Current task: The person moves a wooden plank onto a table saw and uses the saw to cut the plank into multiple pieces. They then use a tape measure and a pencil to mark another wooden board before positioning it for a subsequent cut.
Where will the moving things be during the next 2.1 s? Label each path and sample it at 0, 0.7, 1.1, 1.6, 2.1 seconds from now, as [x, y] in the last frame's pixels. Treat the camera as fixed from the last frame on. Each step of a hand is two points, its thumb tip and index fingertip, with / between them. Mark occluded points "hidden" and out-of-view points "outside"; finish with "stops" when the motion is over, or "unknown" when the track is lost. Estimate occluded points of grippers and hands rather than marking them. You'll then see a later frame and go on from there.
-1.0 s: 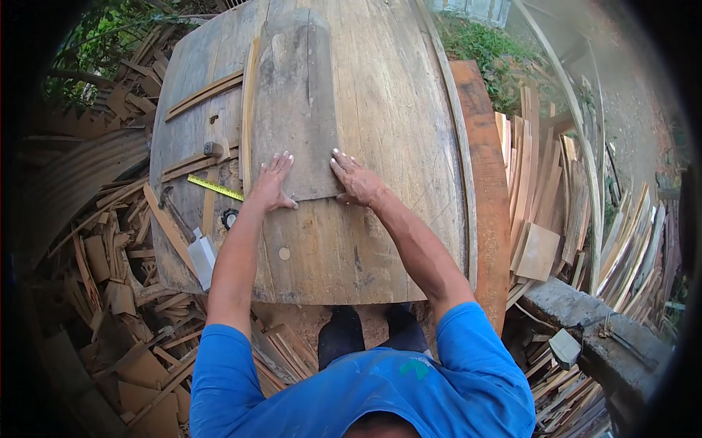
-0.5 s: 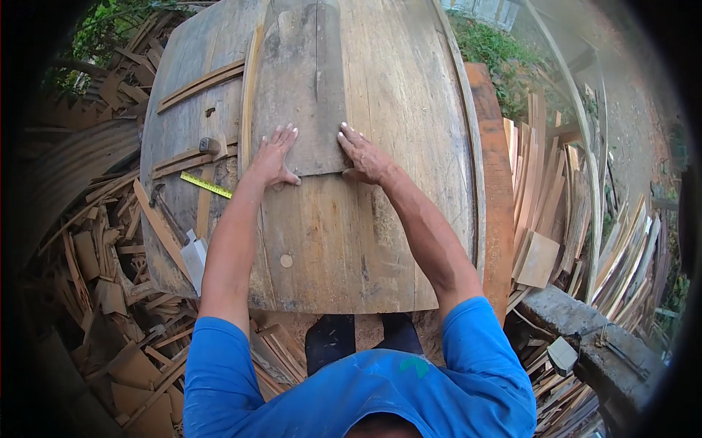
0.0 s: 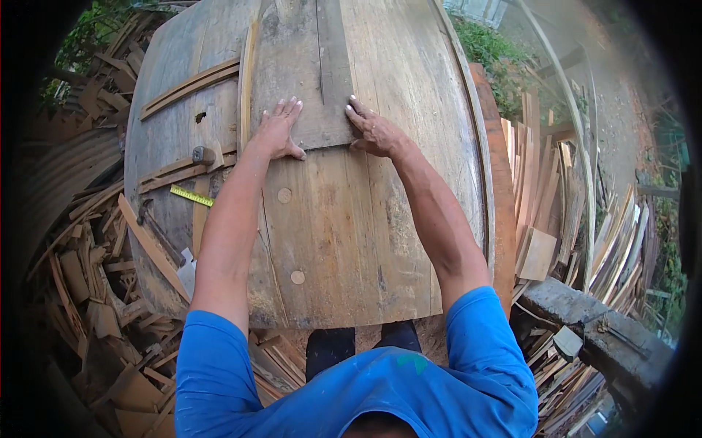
wide weathered wooden plank: [303, 66] [301, 50] [294, 44] [285, 25] [292, 5]
narrow grey wooden strip: hidden hidden [334, 44] [330, 39] [347, 29]
right hand: [352, 147]/[348, 107] [343, 121]/[341, 92] [344, 111]/[342, 86] [347, 113]/[345, 89] [370, 98]/[370, 80]

